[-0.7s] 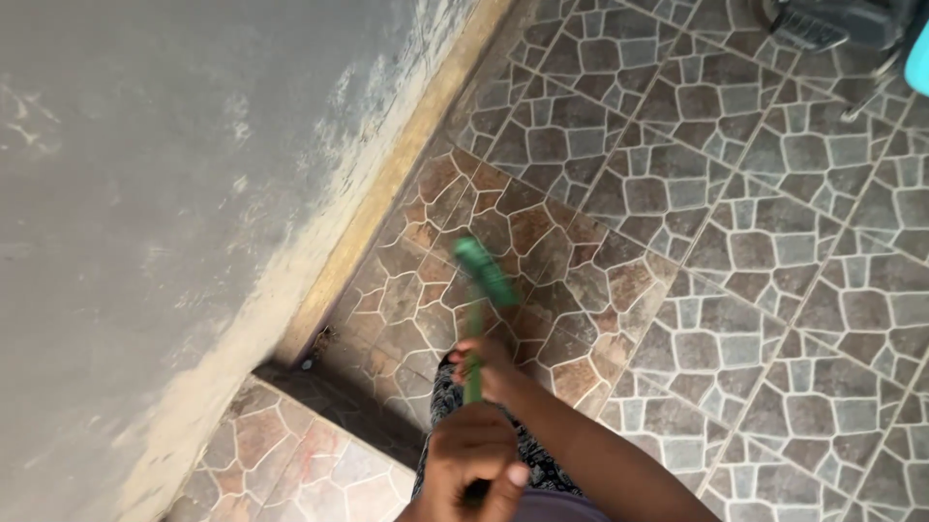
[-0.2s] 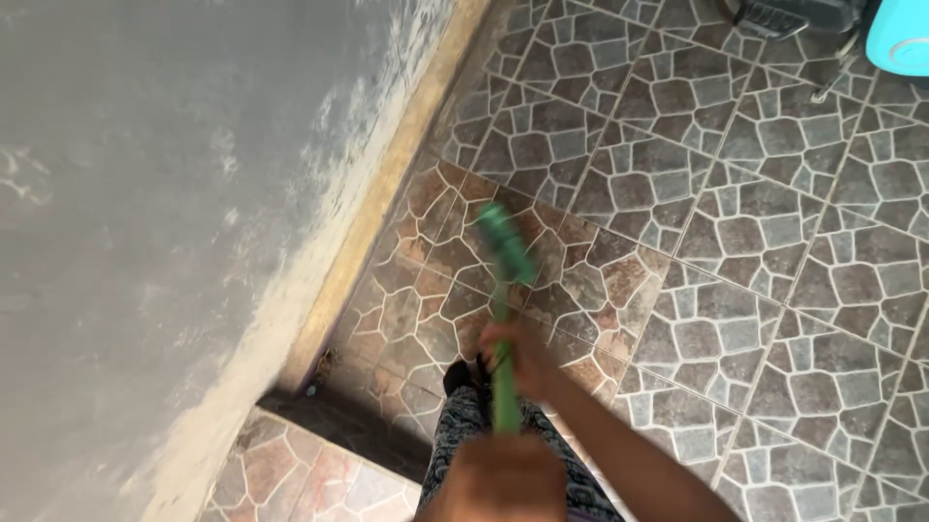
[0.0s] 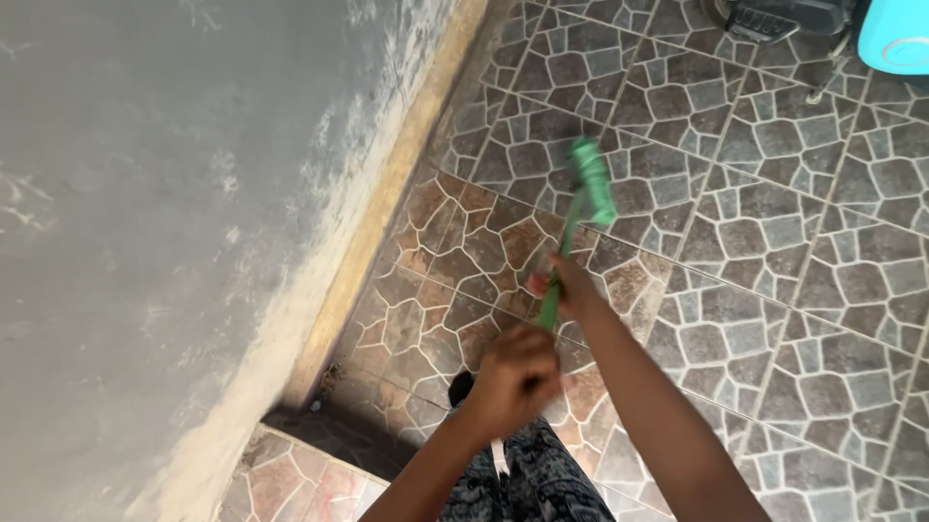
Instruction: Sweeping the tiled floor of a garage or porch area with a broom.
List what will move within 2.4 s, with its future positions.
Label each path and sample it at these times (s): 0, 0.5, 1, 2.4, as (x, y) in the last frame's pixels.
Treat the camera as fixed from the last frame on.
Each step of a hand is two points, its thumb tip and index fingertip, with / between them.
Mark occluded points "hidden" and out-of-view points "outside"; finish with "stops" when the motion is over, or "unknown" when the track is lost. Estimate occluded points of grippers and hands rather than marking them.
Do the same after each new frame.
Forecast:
green broom: (572, 232) (476, 232) (533, 326) outside
left hand: (572, 380)/(542, 380) (527, 364)/(522, 374) (725, 410)/(676, 409) outside
right hand: (546, 253)/(544, 260) (477, 284)/(480, 288) (532, 326)/(516, 327) outside

